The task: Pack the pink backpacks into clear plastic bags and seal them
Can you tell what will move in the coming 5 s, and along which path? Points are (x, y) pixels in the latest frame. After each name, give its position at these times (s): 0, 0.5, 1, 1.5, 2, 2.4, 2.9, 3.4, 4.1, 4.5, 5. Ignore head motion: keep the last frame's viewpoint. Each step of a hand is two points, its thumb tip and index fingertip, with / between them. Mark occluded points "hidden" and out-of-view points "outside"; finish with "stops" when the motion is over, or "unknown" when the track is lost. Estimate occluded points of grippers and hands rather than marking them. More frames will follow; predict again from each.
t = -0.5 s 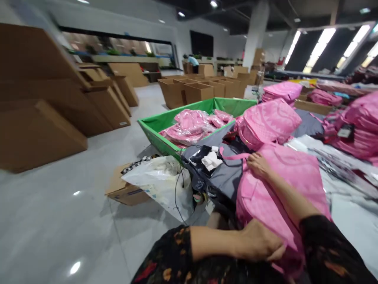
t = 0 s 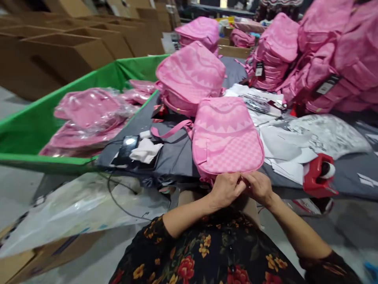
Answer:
pink patterned backpack: (226, 138) (231, 145) (227, 139) (225, 137) (229, 139) (228, 142) (227, 140) (226, 140) (225, 141) (238, 132) (218, 139)
white tissue paper strip: hidden hidden hidden hidden hidden hidden hidden (278, 167) (289, 161) (257, 213) (255, 205)
left hand: (240, 181)/(239, 185) (230, 178)/(240, 174) (236, 185)/(242, 177) (257, 177)/(251, 183) (239, 189)/(237, 187) (240, 186)/(231, 191) (239, 186)/(225, 189) (236, 189)/(225, 192) (237, 192)/(240, 184) (275, 136)/(266, 149) (178, 169)/(180, 170)
right hand: (243, 182)/(238, 176) (270, 163)/(267, 163) (259, 161)/(257, 155) (247, 182)/(242, 181) (220, 187)/(218, 191) (235, 193)/(234, 195) (251, 176)/(251, 168) (280, 163)/(282, 165) (309, 154)/(305, 158) (261, 210)/(264, 217) (259, 204)/(257, 199)

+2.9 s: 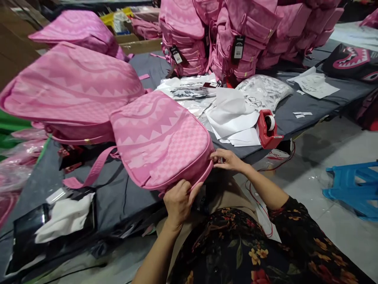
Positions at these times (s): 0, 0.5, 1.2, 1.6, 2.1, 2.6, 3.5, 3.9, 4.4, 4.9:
pink patterned backpack: (162, 142) (161, 142) (160, 145) (138, 131) (157, 146) (154, 146) (138, 145) (142, 144) (137, 145) (141, 144)
white tissue paper strip: hidden (238, 138) (240, 128) (230, 193) (224, 188) (222, 215) (225, 195) (206, 186) (200, 180) (169, 199)
left hand: (199, 181)/(189, 193) (198, 186)/(191, 195) (204, 187)/(202, 177) (180, 113)/(187, 133) (119, 210)/(128, 207) (181, 203)/(173, 204) (155, 203)/(175, 190) (159, 206)/(164, 202) (158, 196)/(169, 197) (183, 202)/(187, 195)
right hand: (213, 162)/(209, 154) (237, 133)/(241, 134) (250, 113)/(250, 118) (230, 190)/(238, 192) (224, 186)/(224, 181) (204, 211)/(206, 207) (203, 173)/(215, 173) (197, 178)/(197, 177) (191, 175)/(195, 173) (162, 192)/(178, 193)

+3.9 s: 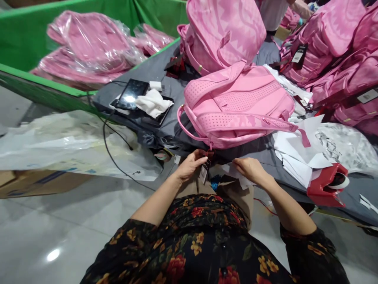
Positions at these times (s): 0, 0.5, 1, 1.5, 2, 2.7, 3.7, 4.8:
white tissue paper strip: (237, 175) (237, 167) (212, 158) (215, 158) (222, 161) (210, 159) (236, 161) (240, 167)
left hand: (208, 157)/(206, 155) (214, 150)/(213, 156) (219, 169)/(224, 168) (215, 155)/(214, 155) (212, 150)/(211, 151) (208, 148)/(207, 151) (210, 152)/(208, 152) (213, 148)/(208, 149)
right hand: (238, 163)/(236, 162) (235, 156)/(236, 158) (218, 150)/(220, 160) (216, 153)/(217, 150) (223, 154)/(222, 154) (210, 147)/(212, 154) (210, 158)/(206, 152) (210, 153)/(211, 155)

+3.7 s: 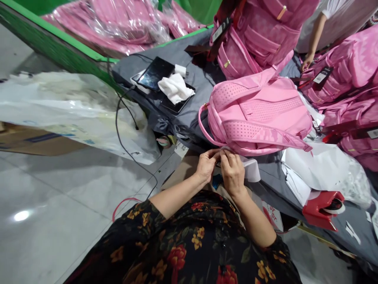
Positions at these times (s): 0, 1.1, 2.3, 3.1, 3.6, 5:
pink patterned backpack: (257, 114) (260, 115) (263, 115) (262, 115) (265, 117) (247, 116)
white tissue paper strip: (248, 168) (254, 176) (225, 183) (224, 177) (226, 175) (230, 180)
left hand: (225, 153)/(221, 152) (231, 150)/(223, 150) (228, 154)/(223, 154) (226, 153)/(227, 156) (229, 164)/(232, 161) (231, 163)/(222, 158)
right hand: (223, 159)/(219, 152) (225, 155)/(224, 157) (223, 154)/(225, 155) (228, 154)/(225, 157) (228, 153)/(226, 158) (330, 222)/(325, 226)

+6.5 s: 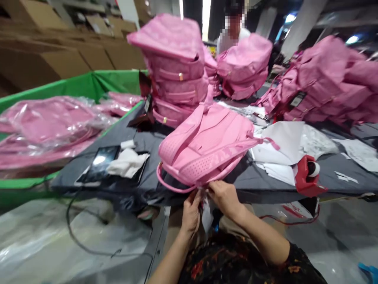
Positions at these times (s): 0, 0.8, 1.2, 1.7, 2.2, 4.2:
pink patterned backpack: (207, 144) (211, 140) (211, 139) (215, 143) (219, 175) (215, 172)
left hand: (204, 190)/(204, 185) (205, 187)/(204, 188) (203, 195)/(201, 193) (174, 148)/(172, 155) (187, 128)/(176, 125) (161, 125)/(165, 131)
right hand: (208, 187)/(209, 189) (205, 189)/(208, 198) (204, 192)/(207, 198) (213, 178)/(213, 166) (226, 181)/(227, 185) (175, 137)/(181, 141)

